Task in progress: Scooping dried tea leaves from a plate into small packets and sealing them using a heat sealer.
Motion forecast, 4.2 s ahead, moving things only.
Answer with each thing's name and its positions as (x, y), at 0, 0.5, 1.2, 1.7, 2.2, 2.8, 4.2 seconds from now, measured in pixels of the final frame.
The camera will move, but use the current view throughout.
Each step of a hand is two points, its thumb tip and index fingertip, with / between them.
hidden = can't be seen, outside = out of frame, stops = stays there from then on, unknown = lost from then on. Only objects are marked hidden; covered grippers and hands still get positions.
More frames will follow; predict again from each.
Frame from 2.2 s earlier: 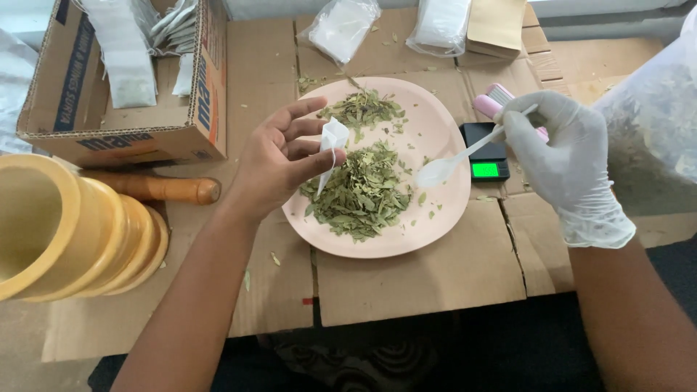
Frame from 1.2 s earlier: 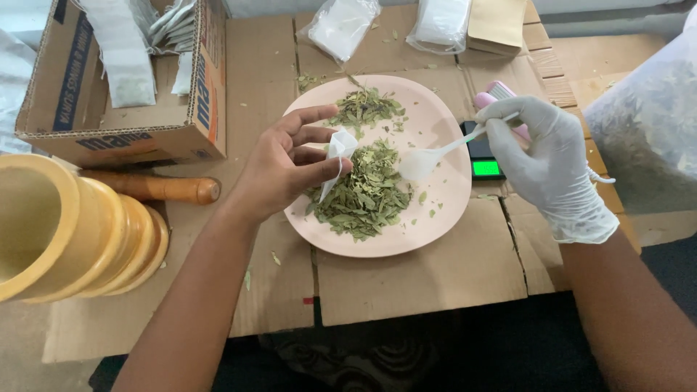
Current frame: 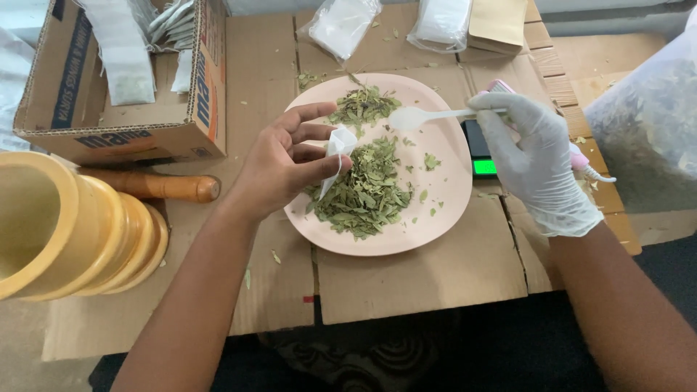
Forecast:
white drawstring tea bag: (340, 146) (338, 145) (338, 144) (338, 144) (337, 143) (339, 144) (349, 158)
white plastic spoon: (443, 114) (453, 114) (436, 123) (441, 116) (422, 121) (438, 130) (426, 145)
left hand: (347, 158)/(336, 110) (346, 158)/(334, 109) (345, 164)/(329, 104) (343, 163)/(327, 106) (345, 163)/(327, 103) (346, 160)/(333, 108) (360, 172)/(352, 119)
right hand: (482, 110)/(470, 105) (505, 105)/(487, 100) (464, 114)/(458, 106) (475, 115)/(470, 104) (460, 124)/(455, 112) (478, 115)/(463, 120) (467, 126)/(452, 133)

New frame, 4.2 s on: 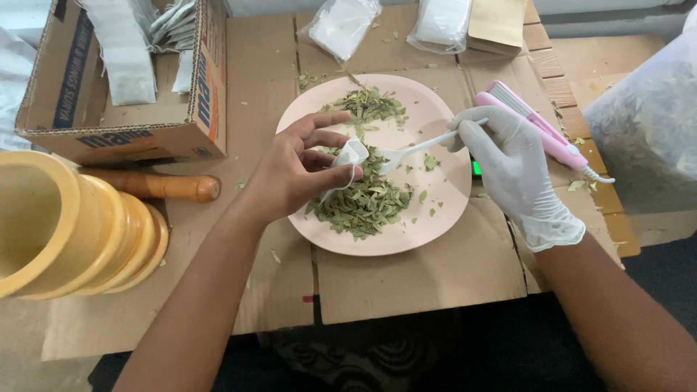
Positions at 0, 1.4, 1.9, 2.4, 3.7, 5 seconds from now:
white drawstring tea bag: (348, 158) (346, 153) (347, 157) (353, 150) (351, 144) (362, 160)
white plastic spoon: (425, 145) (418, 155) (408, 155) (423, 153) (431, 153) (421, 156)
left hand: (359, 172)/(351, 119) (366, 169)/(354, 120) (335, 136)/(336, 96) (339, 140)/(331, 88) (335, 134)/(325, 83) (370, 187)/(360, 112)
right hand: (466, 127)/(451, 133) (461, 165)/(448, 158) (452, 169)/(437, 159) (478, 168)/(465, 159) (501, 165)/(480, 157) (473, 157)/(461, 145)

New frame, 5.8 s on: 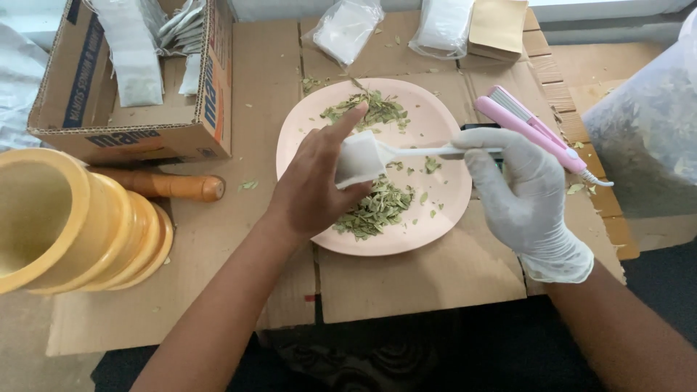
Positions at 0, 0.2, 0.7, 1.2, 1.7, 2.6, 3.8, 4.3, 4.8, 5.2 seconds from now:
white drawstring tea bag: (358, 159) (357, 158) (331, 141) (337, 148) (336, 148) (346, 160) (334, 155) (333, 155) (332, 153) (328, 148)
white plastic spoon: (420, 151) (425, 149) (459, 131) (419, 152) (428, 145) (434, 140) (439, 166) (427, 155) (434, 146) (421, 136)
left hand: (368, 186)/(358, 113) (368, 184)/(357, 112) (354, 158)/(327, 95) (359, 161)/(337, 102) (358, 160)/(338, 99) (372, 177)/(359, 119) (364, 165)/(341, 101) (363, 165)/(339, 101) (363, 162)/(337, 100) (355, 153)/(333, 100)
right hand: (472, 148)/(460, 138) (477, 145)/(466, 137) (512, 119)/(493, 119) (454, 140)/(440, 139) (473, 130)/(455, 133) (497, 136)/(478, 127) (482, 138)/(466, 146) (470, 138)/(454, 141) (490, 129)/(468, 130) (464, 133)/(451, 131)

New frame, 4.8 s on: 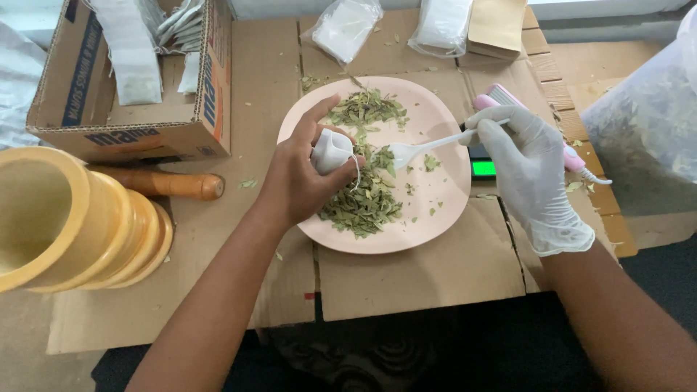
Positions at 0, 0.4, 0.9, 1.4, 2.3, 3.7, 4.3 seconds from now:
white drawstring tea bag: (331, 151) (328, 146) (310, 138) (318, 137) (338, 146) (336, 146) (340, 150)
white plastic spoon: (433, 145) (420, 135) (376, 140) (375, 139) (455, 124) (432, 133) (411, 152)
left hand: (362, 160)/(336, 98) (355, 151)/(332, 98) (337, 144)/(317, 92) (344, 157)/(314, 98) (356, 169)/(328, 104) (357, 170)/(330, 103) (359, 171)/(337, 108)
right hand: (488, 128)/(467, 128) (463, 131)/(450, 129) (423, 148)/(410, 140) (422, 142)/(411, 133) (502, 107)/(496, 93) (477, 116)/(467, 106) (442, 139)/(433, 128)

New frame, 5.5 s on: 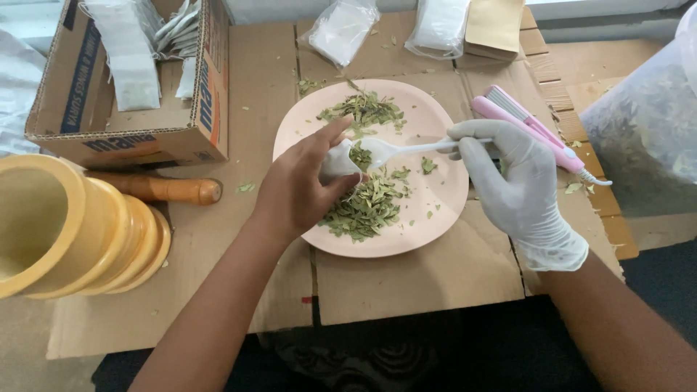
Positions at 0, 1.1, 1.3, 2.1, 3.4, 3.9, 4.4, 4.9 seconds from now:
white drawstring tea bag: (339, 160) (343, 152) (343, 155) (339, 156) (334, 139) (337, 145) (345, 147) (350, 154)
white plastic spoon: (417, 148) (399, 154) (394, 155) (405, 151) (380, 158) (394, 131) (403, 139) (397, 149)
left hand: (362, 180)/(347, 122) (345, 148)/(332, 109) (339, 142)/(334, 116) (328, 130)/(325, 126) (307, 121)/(293, 97) (318, 129)/(309, 103) (331, 137)/(325, 110) (341, 142)/(341, 116)
right hand: (468, 140)/(453, 132) (446, 166)/(435, 163) (442, 173)/(434, 169) (437, 147)/(435, 136) (409, 178)/(410, 161) (444, 133)/(439, 130) (471, 136)/(447, 136) (458, 142)/(429, 145)

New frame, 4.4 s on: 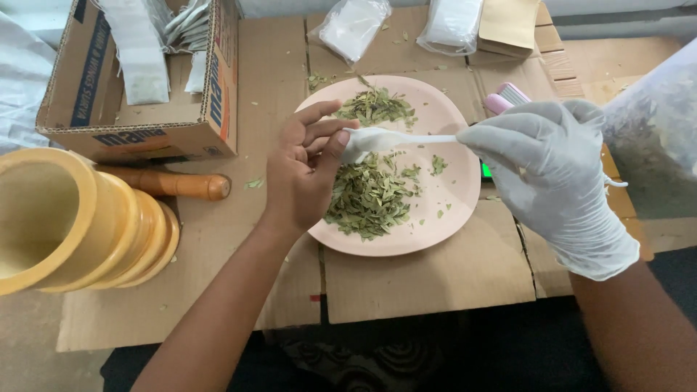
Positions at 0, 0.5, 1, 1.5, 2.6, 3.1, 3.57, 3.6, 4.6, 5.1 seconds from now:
white drawstring tea bag: (357, 146) (363, 153) (372, 153) (366, 163) (349, 154) (319, 136) (311, 134) stops
white plastic spoon: (416, 138) (411, 149) (424, 145) (443, 150) (405, 155) (409, 146) (361, 148) (363, 144) (385, 148) (379, 145)
left hand: (343, 135)/(337, 108) (354, 140)/(354, 114) (372, 181)/(369, 122) (368, 183)/(368, 121) (353, 175)/(353, 120) (334, 136)/(328, 107) (322, 132)/(335, 115) (322, 132)/(334, 115) (327, 130)/(332, 108) (331, 130)/(334, 109)
right hand: (486, 136)/(463, 136) (472, 142)/(444, 145) (468, 147)/(464, 137) (501, 133)/(496, 129) (442, 157)/(440, 153) (440, 153)/(442, 140) (381, 160)/(357, 160) (380, 159)/(359, 161) (396, 160)/(386, 157) (385, 168)/(383, 169)

